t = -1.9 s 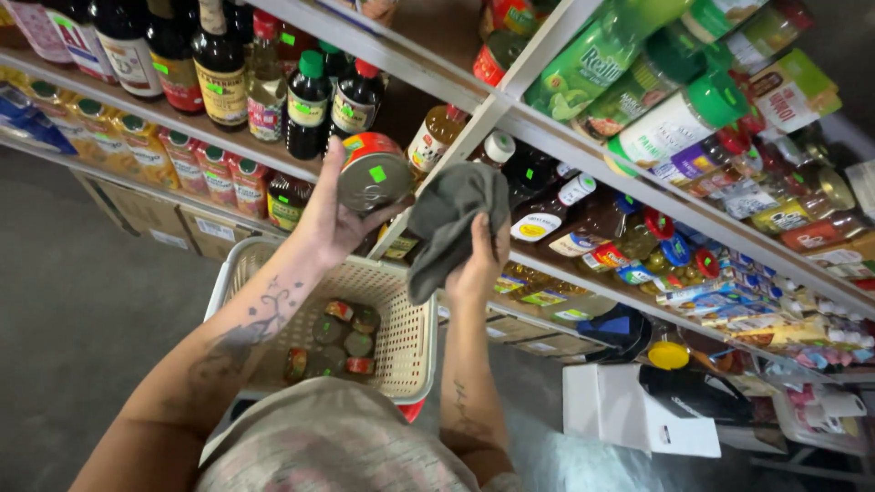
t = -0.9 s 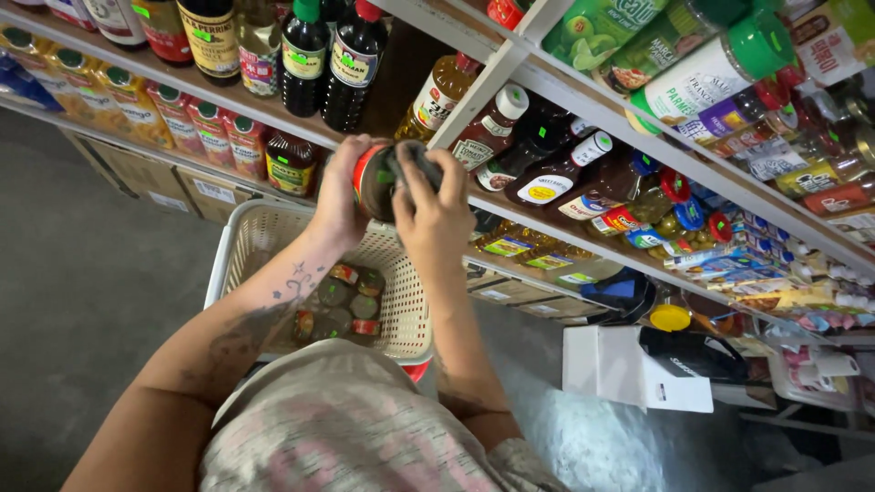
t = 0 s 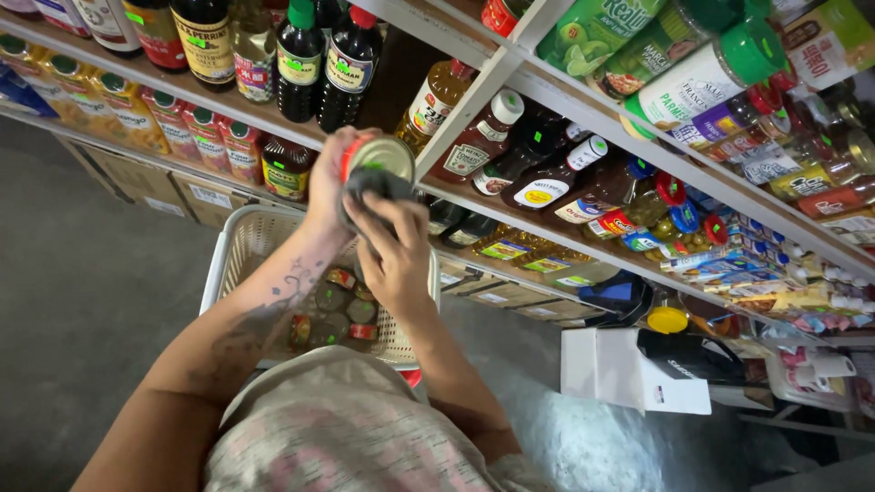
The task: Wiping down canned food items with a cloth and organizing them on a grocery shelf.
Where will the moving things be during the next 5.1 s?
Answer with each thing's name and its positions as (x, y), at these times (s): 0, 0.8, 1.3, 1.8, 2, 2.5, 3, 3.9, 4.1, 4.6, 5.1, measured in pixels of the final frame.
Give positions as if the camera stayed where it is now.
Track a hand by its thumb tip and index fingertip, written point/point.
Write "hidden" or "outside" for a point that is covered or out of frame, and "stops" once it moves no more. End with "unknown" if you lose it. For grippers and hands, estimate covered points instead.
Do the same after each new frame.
red-labeled pull-tab can: (376, 164) (373, 165) (414, 181) (398, 173) (407, 187) (415, 165) (409, 183) (400, 168) (398, 151) (442, 174) (400, 174)
dark gray cloth: (379, 191) (395, 203) (426, 214) (435, 176) (417, 219) (380, 260) (430, 180) (425, 203) (412, 235) (422, 219) (429, 198)
left hand: (347, 127)/(370, 138) (349, 138)/(372, 129) (372, 143)/(399, 154) (425, 191)/(399, 162) (422, 190)/(410, 171) (431, 216)/(398, 131) (411, 229)/(413, 145) (416, 212)/(399, 125) (426, 183)/(383, 122) (422, 164)/(436, 163) (417, 216)/(401, 132)
right hand: (362, 226)/(349, 202) (393, 219)/(375, 204) (464, 169)/(462, 162) (411, 204)/(426, 160) (452, 157)/(448, 146) (443, 180)/(428, 174) (414, 186)/(422, 186) (423, 185)/(424, 175) (429, 183)/(431, 178) (475, 167)/(457, 157) (426, 173)/(429, 162)

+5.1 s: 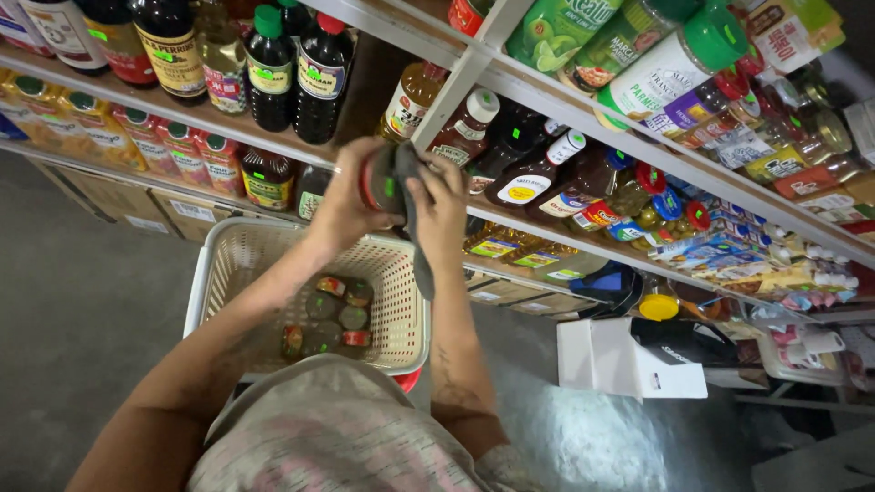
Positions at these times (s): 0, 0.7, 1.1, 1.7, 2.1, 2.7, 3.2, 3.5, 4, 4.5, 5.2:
red-labeled pull-tab can: (381, 180) (381, 167) (380, 170) (403, 188) (416, 199) (398, 188) (406, 194) (392, 179) (383, 181) (376, 159) (371, 164)
dark gray cloth: (412, 202) (413, 175) (408, 210) (407, 160) (432, 223) (420, 213) (438, 208) (392, 236) (401, 176) (384, 187) (407, 170)
left hand: (401, 221)/(379, 139) (399, 209)/(379, 130) (391, 217)/(378, 136) (395, 152)/(381, 151) (403, 185)/(397, 186) (421, 220)/(385, 161) (413, 238)/(393, 159) (406, 228)/(384, 141) (389, 221)/(390, 136) (382, 201)/(374, 116) (382, 188)/(370, 120)
right hand: (406, 178)/(410, 167) (417, 190)/(400, 169) (416, 194)/(397, 191) (412, 204)/(420, 143) (477, 145)/(459, 144) (446, 163)/(427, 151) (464, 195)/(420, 157) (454, 173)/(416, 171) (388, 172)/(409, 142) (379, 185)/(395, 157) (403, 172)/(410, 171)

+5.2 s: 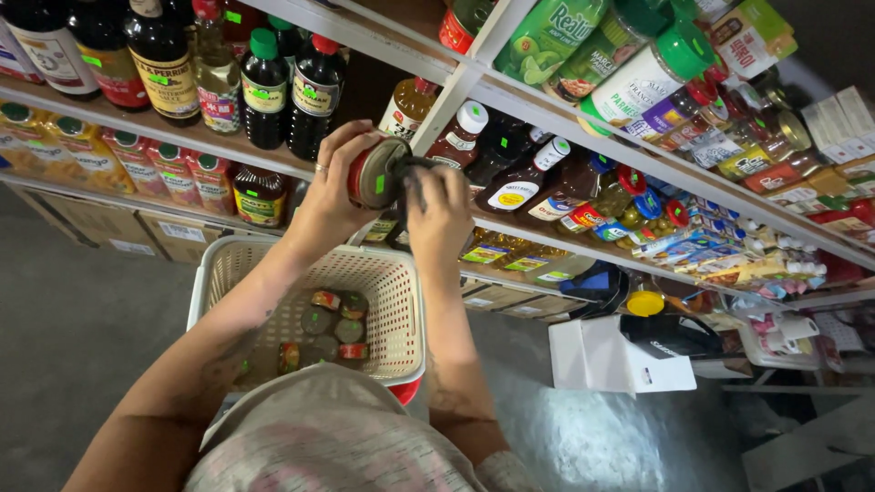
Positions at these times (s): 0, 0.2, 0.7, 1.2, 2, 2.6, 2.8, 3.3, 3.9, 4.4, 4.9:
red-labeled pull-tab can: (377, 172) (376, 167) (373, 173) (380, 181) (408, 191) (391, 185) (401, 189) (390, 201) (397, 190) (403, 179) (388, 185)
dark gray cloth: (409, 178) (388, 239) (399, 218) (395, 185) (424, 211) (408, 244) (404, 255) (463, 192) (389, 159) (410, 243) (437, 201)
left hand: (387, 195)/(377, 131) (385, 188)/(371, 126) (383, 207)/(371, 132) (395, 212)/(386, 139) (385, 165)/(420, 194) (423, 233)/(384, 153) (422, 240)/(391, 150) (364, 154)/(409, 181) (370, 141)/(406, 162) (415, 236)/(394, 121) (407, 239)/(389, 144)
right hand: (405, 180)/(413, 178) (382, 209)/(388, 208) (389, 189)/(391, 174) (383, 176)/(392, 167) (451, 155)/(436, 153) (412, 163)/(421, 144) (435, 160)/(439, 154) (529, 188)/(507, 148) (391, 182)/(401, 145) (435, 176)/(440, 165) (431, 178)/(434, 173)

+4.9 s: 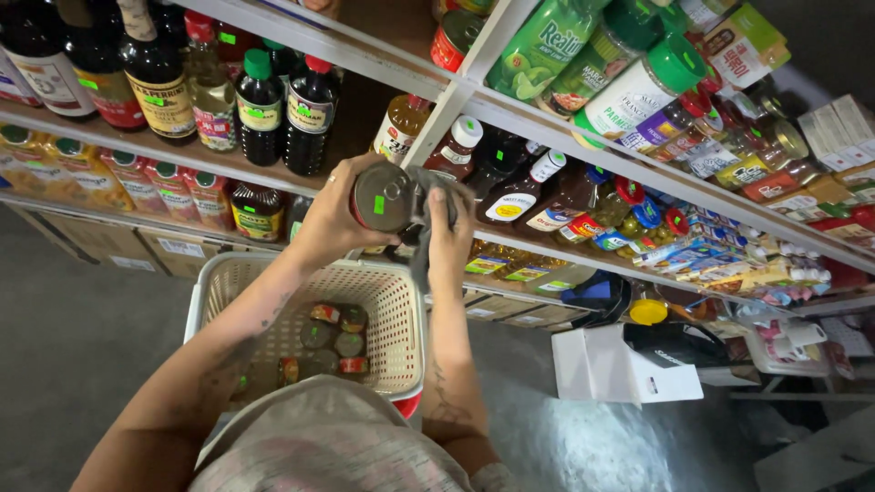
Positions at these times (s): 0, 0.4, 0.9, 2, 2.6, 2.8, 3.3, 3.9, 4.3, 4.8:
red-labeled pull-tab can: (381, 197) (368, 181) (369, 187) (358, 186) (385, 184) (376, 184) (370, 162) outside outside outside
dark gray cloth: (431, 212) (373, 197) (392, 187) (387, 189) (389, 252) (402, 249) (428, 230) (461, 130) (471, 131) (469, 133)
left hand: (402, 250)/(383, 157) (379, 213)/(373, 151) (382, 227)/(381, 154) (382, 177)/(373, 159) (414, 226)/(376, 144) (408, 231)/(365, 147) (407, 207)/(360, 125) (471, 26)/outside (501, 8)/outside (492, 7)/outside
right hand: (424, 189)/(427, 184) (360, 223)/(361, 222) (375, 202)/(381, 194) (388, 199)/(397, 159) (445, 159)/(413, 171) (429, 184)/(421, 178) (425, 196)/(446, 171) (472, 87)/(506, 55) (478, 80)/(513, 16) (480, 89)/(528, 24)

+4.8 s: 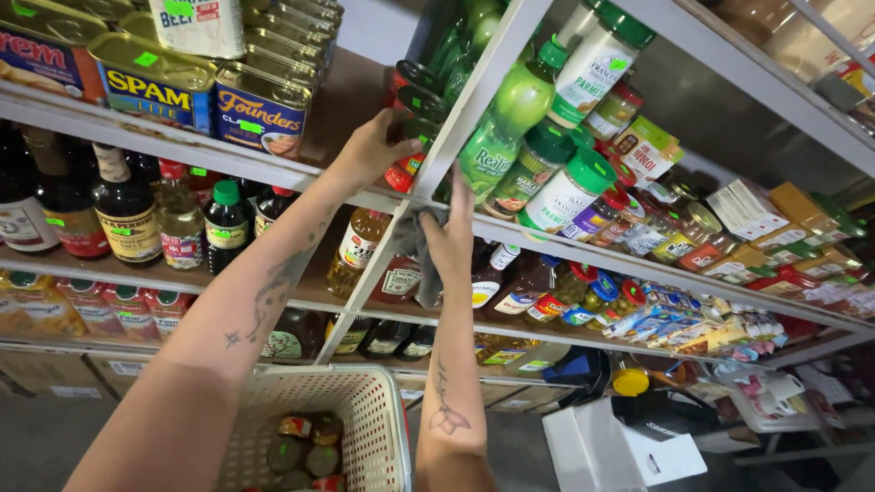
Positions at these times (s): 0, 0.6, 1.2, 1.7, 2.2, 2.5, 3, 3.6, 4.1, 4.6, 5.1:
red-labeled pull-tab can: (414, 138) (416, 136) (413, 136) hidden hidden hidden hidden (384, 154) stops
dark gray cloth: (418, 249) (422, 247) (426, 243) (323, 374) outside outside (258, 491) (307, 322) (359, 279) (350, 292) (356, 353)
red-labeled pull-tab can: outside outside outside outside outside outside (218, 465) (257, 348) (275, 346) (284, 348) (292, 340)
left hand: (424, 146)/(409, 119) (420, 139)/(407, 127) (403, 130)/(401, 127) (299, 339)/(301, 316) outside outside (217, 459)/(223, 454) (255, 309)/(296, 291) (289, 272)/(326, 268) (270, 261)/(308, 238) (270, 267)/(299, 239)
right hand: (423, 211)/(455, 158) (423, 219)/(447, 168) (417, 221)/(447, 176) (336, 364)/(340, 351) outside outside (247, 458)/(256, 439) (310, 326)/(310, 301) (320, 314)/(312, 294) (336, 328)/(333, 308) (369, 335)/(364, 334)

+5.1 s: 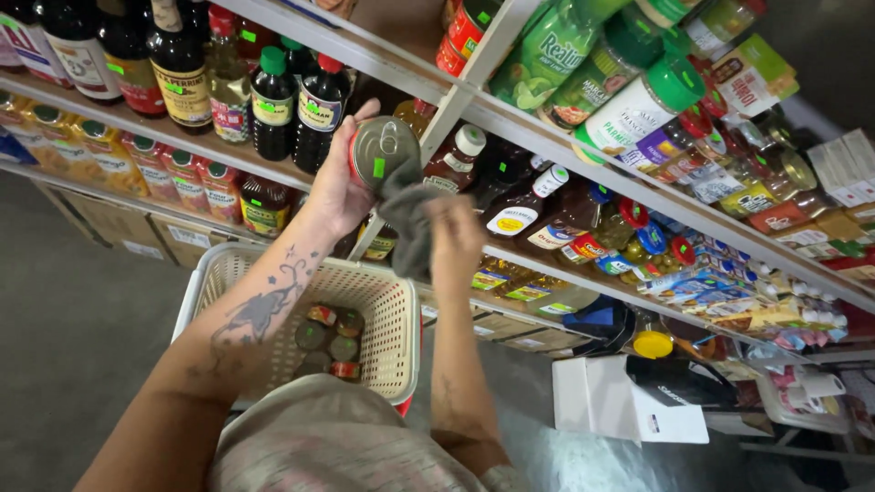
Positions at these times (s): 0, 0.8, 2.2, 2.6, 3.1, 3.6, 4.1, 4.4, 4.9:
dark gray cloth: (410, 219) (442, 197) (417, 174) (449, 177) (451, 181) (428, 176) (426, 162) (451, 189) (419, 161)
red-labeled pull-tab can: (381, 153) (424, 169) (413, 178) (423, 180) (424, 176) (427, 163) (416, 151) (414, 159) (412, 153)
left hand: (346, 119)/(371, 104) (393, 155)/(424, 177) (420, 219)/(415, 145) (415, 211)/(420, 135) (418, 203)/(418, 132) (423, 186)/(426, 131) (413, 195)/(396, 114) (430, 199)/(399, 123) (376, 132)/(422, 162)
right hand: (425, 204)/(420, 203) (486, 198)/(479, 157) (406, 187)/(411, 160) (451, 181)/(447, 162) (446, 176)/(445, 173) (416, 168)/(423, 160) (412, 182)/(416, 170) (455, 171)/(457, 158) (401, 195)/(417, 169)

